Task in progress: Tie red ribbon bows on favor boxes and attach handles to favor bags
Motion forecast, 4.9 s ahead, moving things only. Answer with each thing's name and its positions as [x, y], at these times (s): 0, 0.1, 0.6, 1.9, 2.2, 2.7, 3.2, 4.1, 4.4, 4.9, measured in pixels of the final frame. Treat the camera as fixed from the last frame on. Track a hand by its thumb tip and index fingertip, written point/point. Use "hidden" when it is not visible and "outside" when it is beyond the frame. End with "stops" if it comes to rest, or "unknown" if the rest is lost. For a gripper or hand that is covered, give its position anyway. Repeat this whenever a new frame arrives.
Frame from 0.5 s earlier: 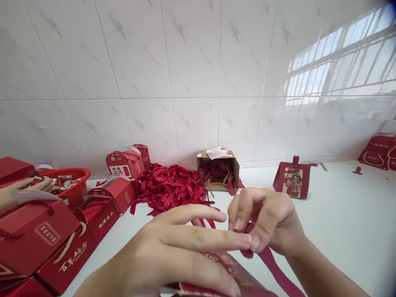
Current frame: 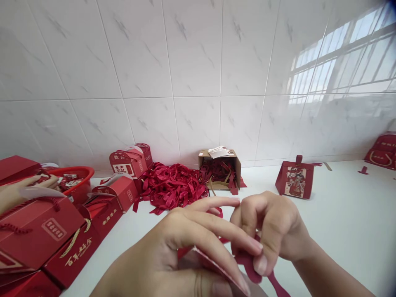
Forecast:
red floral triangular favor bag: [207, 271] [210, 273] [194, 265] [216, 237] [224, 218] [224, 241] [214, 240] [235, 223] [233, 212] [241, 209]
dark red handle strap: [272, 280] [276, 282] [287, 241] [251, 258] [281, 251] [235, 170] [203, 206] [213, 222] [221, 229] [236, 285]
left hand: outside outside [188, 230]/[199, 228] [219, 220]/[235, 206] [232, 230]/[241, 206] [187, 193]/[182, 190] [193, 193]/[206, 192] [207, 213]/[218, 215] [208, 218]/[224, 218] [207, 241]/[231, 246]
right hand: [264, 272]/outside [268, 284]/outside [257, 204]/[257, 217] [235, 213]/[235, 221] [232, 210]/[247, 187] [214, 198]/[215, 200] [208, 233]/[226, 234] [221, 221]/[233, 231] [230, 215]/[236, 226] [246, 232]/[241, 243]

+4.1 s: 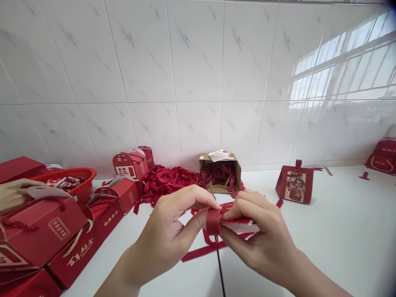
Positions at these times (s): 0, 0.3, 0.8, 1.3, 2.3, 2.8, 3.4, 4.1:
red floral triangular favor bag: [234, 223] [233, 212] [240, 209] [237, 211] [236, 222] [214, 225] [220, 233] [218, 237]
dark red handle strap: [213, 221] [222, 229] hidden hidden hidden [227, 226] [237, 218] [233, 209]
left hand: [208, 212]/[219, 214] [209, 217]/[224, 216] [208, 239]/[230, 240] [208, 239]/[232, 239] [213, 251]/[235, 254] [207, 217]/[217, 219] [207, 216]/[219, 218] [211, 215]/[219, 215]
right hand: [221, 221]/[233, 231] [230, 215]/[235, 225] [244, 230]/[239, 239] [243, 240]/[238, 239] [256, 257]/[239, 253] [225, 224]/[221, 206] [230, 216]/[243, 231] [226, 215]/[230, 226]

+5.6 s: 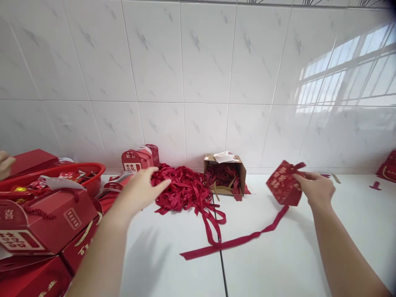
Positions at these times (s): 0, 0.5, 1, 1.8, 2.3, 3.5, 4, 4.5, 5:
red floral triangular favor bag: [285, 184] [310, 194] [302, 192] stops
dark red handle strap: [299, 167] [322, 169] [324, 171] stops
long red ribbon: [244, 239] [244, 239] [244, 239] [249, 221] [301, 241] [263, 262] [259, 261] [256, 261] [238, 254]
red favor box with rope handles: [49, 219] [49, 219] [49, 219] [51, 224] [120, 196] [197, 228] [197, 229] [202, 234] [200, 232]
right hand: [293, 173]/[287, 176] [310, 167]/[327, 161] [219, 236]/[213, 233] [244, 178]/[243, 177] [305, 161]/[308, 165] [220, 205]/[224, 214] [219, 205]/[224, 215] [218, 209]/[220, 219] [217, 203]/[216, 205]

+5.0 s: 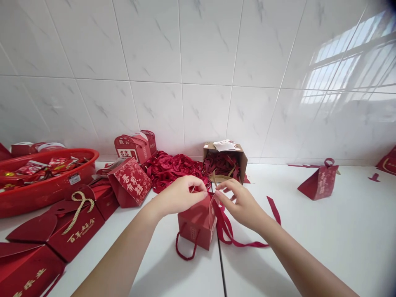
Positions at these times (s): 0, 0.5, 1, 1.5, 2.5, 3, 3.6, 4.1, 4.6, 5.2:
long red ribbon: [235, 242] [224, 207] [245, 189] [225, 217] [215, 208] [213, 214] [214, 215] [218, 214] [225, 215] [230, 224]
red favor box with rope handles: [197, 223] [200, 224] [202, 220] [201, 222] [225, 238] [229, 241] [231, 242] stops
left hand: [208, 193]/[206, 201] [208, 186]/[207, 180] [200, 193]/[189, 174] [201, 199]/[192, 183] [209, 232]/[206, 201] [212, 238]/[209, 205] [216, 239]/[206, 204] [207, 205]/[207, 215] [201, 202]/[197, 211] [221, 224]/[210, 225]
right hand: [216, 193]/[214, 195] [237, 184]/[236, 189] [295, 160]/[293, 159] [234, 181]/[237, 187] [215, 206]/[223, 215] [215, 214]/[221, 222] [216, 216]/[222, 224] [218, 207]/[221, 214] [253, 214]/[251, 224] [246, 221]/[263, 229]

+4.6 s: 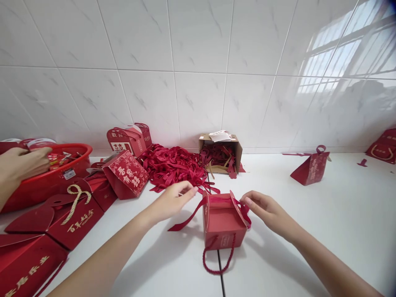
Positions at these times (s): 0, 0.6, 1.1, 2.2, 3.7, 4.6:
long red ribbon: [218, 200] [223, 208] [227, 206] [222, 204] [233, 200] [226, 204]
left hand: [195, 190]/[191, 198] [214, 208]/[204, 211] [214, 202]/[199, 214] [200, 201]/[188, 207] [185, 161]/[190, 167] [219, 144]/[215, 139]
right hand: [244, 198]/[243, 207] [238, 205]/[254, 211] [254, 202]/[254, 209] [251, 208]/[260, 217] [282, 160]/[278, 157] [243, 135]/[244, 142]

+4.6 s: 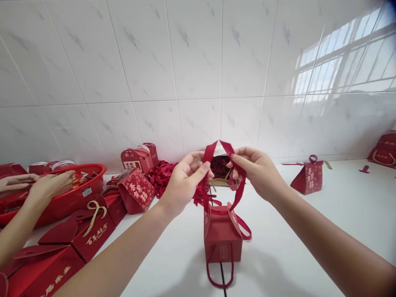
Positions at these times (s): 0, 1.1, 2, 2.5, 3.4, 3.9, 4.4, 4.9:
long red ribbon: [220, 209] [224, 179] [223, 216] [221, 215] [224, 219] [222, 220] [221, 220] [224, 222]
red favor box with rope handles: [223, 236] [223, 236] [223, 236] [225, 233] [225, 236] [226, 245] [226, 244] [228, 252]
left hand: [212, 162]/[209, 157] [211, 180]/[212, 163] [205, 216]/[208, 209] [216, 219]/[213, 208] [203, 222]/[200, 223] [218, 218]/[225, 221] [212, 223]/[224, 223] [219, 227]/[228, 232]
right hand: [230, 155]/[232, 159] [244, 179]/[233, 175] [243, 218]/[238, 200] [230, 221]/[220, 208] [248, 218]/[251, 231] [227, 221]/[224, 228] [222, 226]/[223, 234] [232, 230]/[235, 232]

